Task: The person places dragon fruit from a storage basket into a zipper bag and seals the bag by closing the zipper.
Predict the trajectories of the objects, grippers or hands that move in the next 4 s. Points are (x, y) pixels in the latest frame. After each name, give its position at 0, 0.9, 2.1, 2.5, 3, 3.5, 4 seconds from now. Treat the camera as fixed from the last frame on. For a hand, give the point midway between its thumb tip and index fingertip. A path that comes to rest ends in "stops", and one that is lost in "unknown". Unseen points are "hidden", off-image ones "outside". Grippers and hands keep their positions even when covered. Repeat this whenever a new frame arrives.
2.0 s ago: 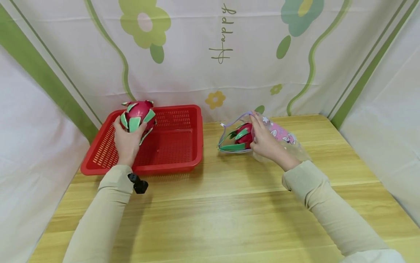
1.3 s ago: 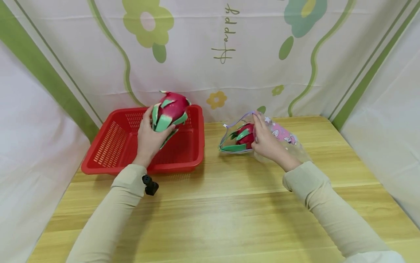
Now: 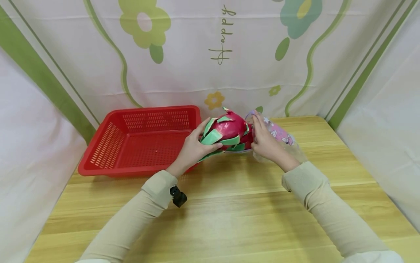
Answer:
pink dragon fruit with green leaves: (226, 131) (233, 135) (234, 134) (235, 134) (238, 134) (240, 133) (235, 133)
left hand: (216, 130) (223, 133) (226, 132) (226, 132) (230, 137) (231, 133) (226, 132)

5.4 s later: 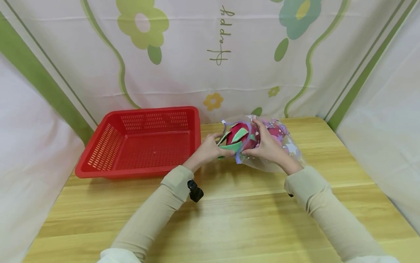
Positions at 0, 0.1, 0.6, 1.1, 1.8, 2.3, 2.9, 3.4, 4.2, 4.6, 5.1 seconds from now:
pink dragon fruit with green leaves: (240, 137) (240, 138) (240, 140) (242, 141) (248, 143) (250, 142) (253, 142) (254, 142) (257, 140) stops
pink dragon fruit with green leaves: (272, 133) (273, 130) (275, 126) (287, 123) stops
clear printed bag with purple zipper: (267, 142) (266, 143) (269, 142) (270, 141) (273, 141) (275, 141) (276, 141) (278, 141) (280, 141) stops
left hand: (230, 142) (231, 144) (231, 146) (227, 143) (230, 144) (230, 141) (234, 139) stops
right hand: (248, 136) (247, 137) (247, 138) (249, 136) (254, 138) (255, 138) (251, 141) (255, 141) (256, 139) (249, 156) (249, 150)

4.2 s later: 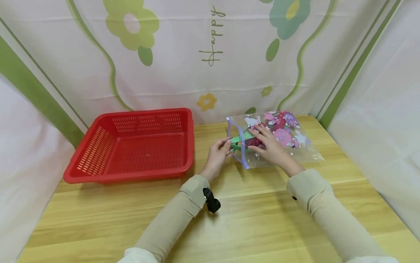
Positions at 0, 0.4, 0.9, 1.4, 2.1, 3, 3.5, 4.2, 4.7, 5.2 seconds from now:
pink dragon fruit with green leaves: (251, 140) (252, 138) (252, 138) (255, 137) (256, 128) (258, 137) (254, 127) (241, 129) (238, 130) (235, 129)
pink dragon fruit with green leaves: (280, 123) (280, 123) (280, 123) (280, 123) hidden hidden (261, 157) (228, 157) (224, 158) (222, 158)
clear printed bag with purple zipper: (273, 140) (274, 139) (274, 138) (276, 137) (275, 136) (265, 133) (266, 131) (242, 133) (238, 133) (236, 133)
left hand: (231, 140) (228, 137) (229, 138) (230, 135) (228, 133) (236, 148) (233, 125) (218, 106) (208, 106) (207, 107)
right hand: (250, 139) (242, 156) (242, 150) (248, 142) (272, 123) (284, 105) (310, 94) (286, 106) (275, 109) (266, 113)

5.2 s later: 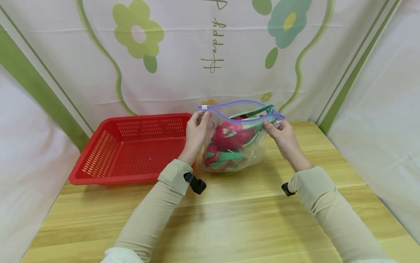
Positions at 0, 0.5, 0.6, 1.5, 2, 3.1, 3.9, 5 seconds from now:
pink dragon fruit with green leaves: (236, 133) (235, 134) (235, 134) (233, 134) (231, 134) (227, 132) (222, 135) (220, 137)
clear printed bag with purple zipper: (236, 137) (234, 137) (234, 138) (233, 137) (232, 139) (228, 138) (227, 138) (229, 141)
left hand: (208, 112) (203, 114) (202, 114) (202, 113) (203, 114) (196, 113) stops
right hand: (265, 117) (269, 114) (271, 111) (266, 112) (267, 115) (258, 91) (201, 111) (195, 113)

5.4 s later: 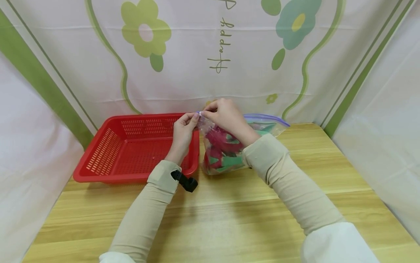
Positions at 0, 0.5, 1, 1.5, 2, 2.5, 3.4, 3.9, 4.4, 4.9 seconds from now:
left hand: (199, 114) (199, 114) (199, 110) (208, 107) (205, 108) (205, 109) (212, 108) (210, 110) (208, 110) (206, 107)
right hand: (201, 113) (208, 114) (215, 114) (216, 109) (213, 112) (216, 114) (223, 113) (222, 114) (229, 113) (230, 113)

